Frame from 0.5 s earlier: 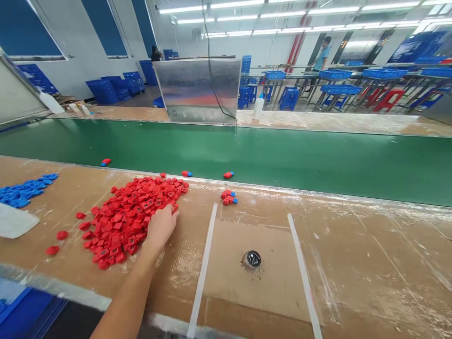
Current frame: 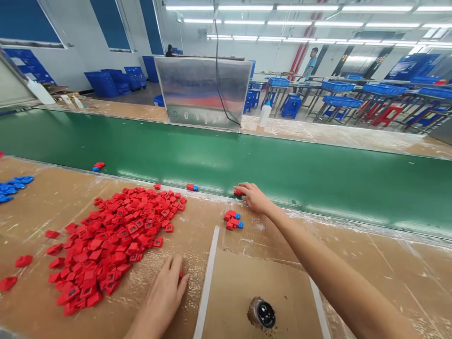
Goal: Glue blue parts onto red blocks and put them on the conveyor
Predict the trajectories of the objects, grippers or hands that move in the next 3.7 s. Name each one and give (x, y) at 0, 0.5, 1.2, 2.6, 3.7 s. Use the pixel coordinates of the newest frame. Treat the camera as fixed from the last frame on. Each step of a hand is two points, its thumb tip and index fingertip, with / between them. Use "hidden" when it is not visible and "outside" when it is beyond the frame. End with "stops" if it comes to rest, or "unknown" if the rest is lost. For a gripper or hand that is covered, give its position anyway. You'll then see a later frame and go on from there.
red piece with blue tip: (238, 193) (302, 259) outside outside outside
left hand: (183, 272)/(185, 274) (201, 307)/(196, 318) outside outside outside
right hand: (246, 197)/(238, 192) (298, 234)/(287, 230) outside/(295, 324) outside/(276, 336) outside/(286, 327)

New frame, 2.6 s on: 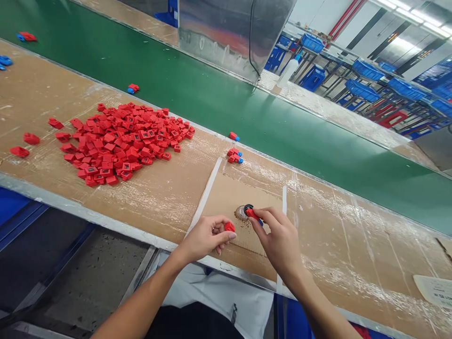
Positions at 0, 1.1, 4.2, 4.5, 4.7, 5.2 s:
red piece with blue tip: (254, 216) (264, 221) hidden hidden hidden hidden
red piece with blue tip: (234, 137) (234, 137) (234, 137) (234, 137) (234, 137) (319, 156)
left hand: (236, 234)/(234, 232) (242, 241)/(243, 234) (191, 159)/(183, 159) (185, 138)/(177, 141) (178, 147)/(174, 152) (195, 177)/(196, 171)
right hand: (253, 216)/(251, 214) (266, 219)/(258, 212) unknown

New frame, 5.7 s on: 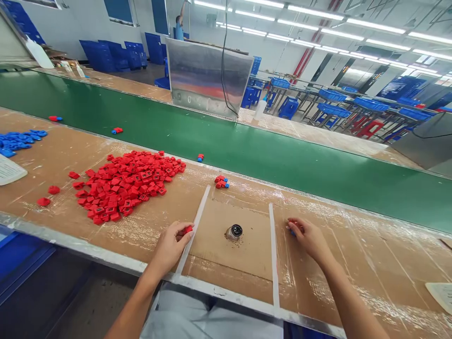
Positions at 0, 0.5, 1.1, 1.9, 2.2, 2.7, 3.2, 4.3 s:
red block: (187, 230) (220, 242) (220, 247) (221, 248) (221, 249) (227, 250) (224, 250) (229, 254)
red piece with blue tip: (295, 227) (266, 233) (237, 233) (235, 231) (238, 231) (243, 233) (238, 233) (240, 242)
left hand: (194, 231)/(197, 228) (225, 247)/(226, 241) (225, 256)/(224, 253) (225, 256)/(225, 254) (226, 257)/(226, 252) (231, 259)/(232, 253) (229, 260)/(230, 255) (231, 261)/(234, 258)
right hand: (291, 223)/(287, 222) (267, 235)/(261, 228) (241, 238)/(239, 235) (241, 236)/(239, 232) (245, 230)/(244, 226) (252, 232)/(247, 227) (244, 237)/(240, 233) (251, 241)/(245, 239)

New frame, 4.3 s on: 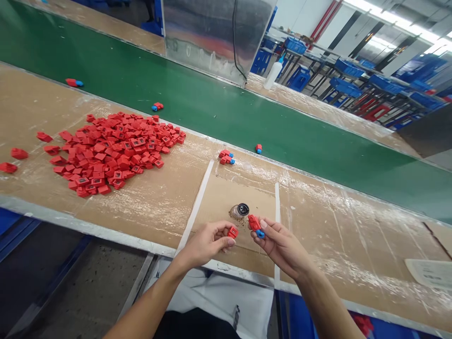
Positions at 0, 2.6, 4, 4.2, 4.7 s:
red block: hidden hidden (199, 216) (217, 220) (226, 224)
red piece with blue tip: (258, 149) (258, 149) hidden (273, 217) (253, 212)
left hand: (235, 240)/(238, 236) (164, 165)/(158, 170) (201, 215)/(201, 213) (222, 227)/(216, 222) (230, 230)/(228, 223)
right hand: (261, 222)/(252, 219) (318, 182)/(318, 181) unknown

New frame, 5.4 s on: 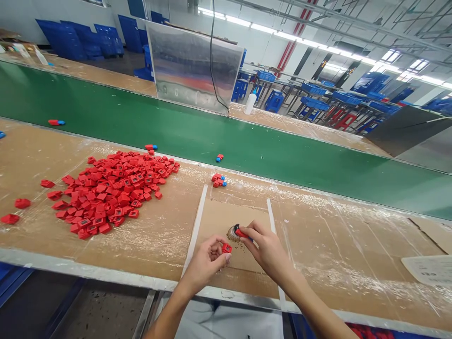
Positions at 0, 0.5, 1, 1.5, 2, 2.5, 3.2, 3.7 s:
red block: (227, 249) (227, 250) (227, 251) (230, 253) (235, 252) (235, 254) (234, 259) (238, 256)
red piece with blue tip: (243, 234) (243, 234) (242, 233) (250, 236) (250, 249) (242, 254) (241, 261) (246, 256)
left hand: (230, 254)/(229, 248) (231, 254)/(228, 249) (232, 256)/(229, 252) (235, 259)/(232, 255) (240, 259)/(238, 251) (240, 260)/(239, 255) (237, 263)/(240, 263) (240, 262)/(244, 257)
right hand: (243, 236)/(238, 234) (243, 236)/(239, 232) (241, 233)/(238, 231) (251, 233)/(248, 229) (253, 248)/(248, 240) (245, 256)/(240, 252) (245, 262)/(237, 259) (249, 260)/(243, 256)

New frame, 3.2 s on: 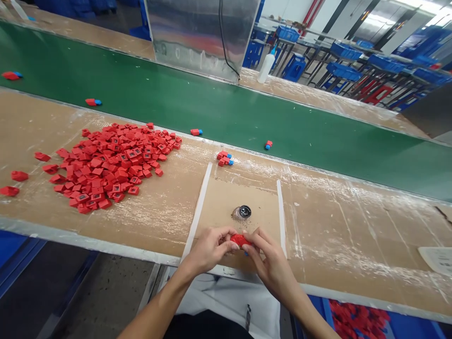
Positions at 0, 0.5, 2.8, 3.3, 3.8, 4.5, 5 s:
red block: hidden hidden (152, 184) (180, 206) (197, 213) (204, 220) (212, 224)
red piece with blue tip: (268, 145) (268, 145) (298, 153) (312, 217) (293, 232) (256, 216) (252, 216)
left hand: (238, 243)/(241, 243) (241, 242)/(246, 237) (157, 177)/(154, 177) (190, 206)/(188, 201) (203, 215)/(203, 208) (211, 221)/(207, 224) (221, 230)/(215, 227)
right hand: (247, 242)/(239, 239) (251, 241)/(245, 236) (296, 148)/(296, 152) (316, 208)/(306, 201) (293, 234)/(285, 221) (256, 216)/(250, 210) (253, 218)/(247, 216)

